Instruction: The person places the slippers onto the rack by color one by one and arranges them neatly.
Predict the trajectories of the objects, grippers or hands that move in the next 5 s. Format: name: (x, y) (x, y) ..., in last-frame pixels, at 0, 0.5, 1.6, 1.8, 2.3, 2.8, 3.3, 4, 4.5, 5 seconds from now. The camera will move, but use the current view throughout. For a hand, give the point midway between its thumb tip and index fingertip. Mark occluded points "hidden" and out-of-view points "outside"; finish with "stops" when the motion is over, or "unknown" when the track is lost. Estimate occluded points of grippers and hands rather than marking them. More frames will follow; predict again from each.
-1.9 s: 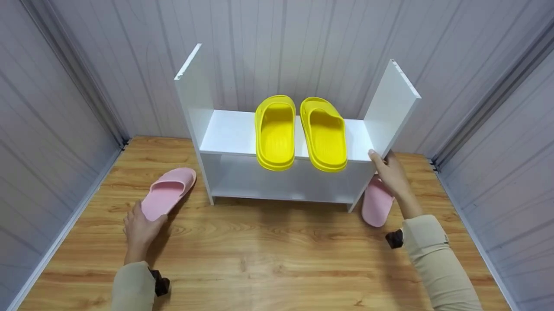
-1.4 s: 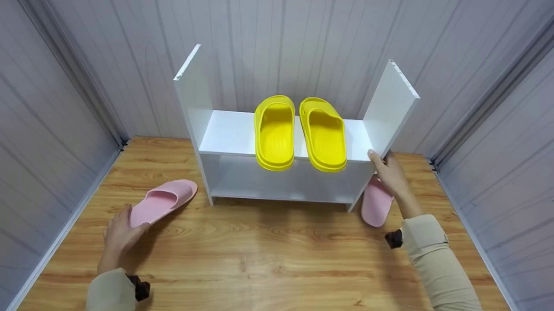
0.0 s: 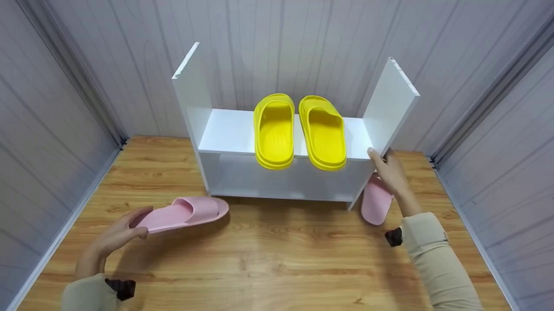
pink slipper: (182, 214) (205, 206) (242, 196) (244, 193) (251, 190) (256, 186) (260, 183) (263, 180) stops
left hand: (148, 219) (175, 212) (222, 209) (226, 207) (235, 207) (246, 203) (253, 199) (258, 195) (255, 194) (228, 170)

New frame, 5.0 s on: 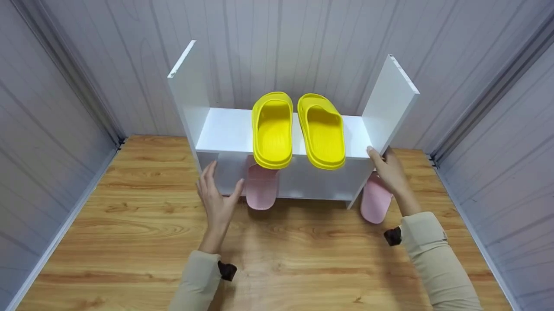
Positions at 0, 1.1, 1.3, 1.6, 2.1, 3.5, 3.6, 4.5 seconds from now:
pink slipper: (377, 194) (377, 194) (377, 194) (377, 194) (377, 193) (381, 186) (383, 187) (389, 200)
left hand: (226, 169) (194, 137) stops
right hand: (371, 143) (370, 142) (371, 143) (373, 157) (380, 194) (381, 199) (383, 200) (405, 209)

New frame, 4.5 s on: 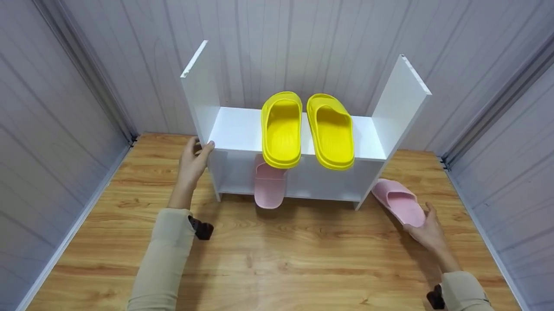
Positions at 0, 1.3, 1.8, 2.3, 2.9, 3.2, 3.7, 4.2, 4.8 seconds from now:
pink slipper: (398, 202) (393, 227) (371, 227) (349, 212) (332, 194) (329, 190) (322, 193) (317, 190) (312, 182)
right hand: (414, 212) (418, 229) (395, 228) (371, 218) (346, 208) (337, 204) (328, 210) (319, 208) (315, 197)

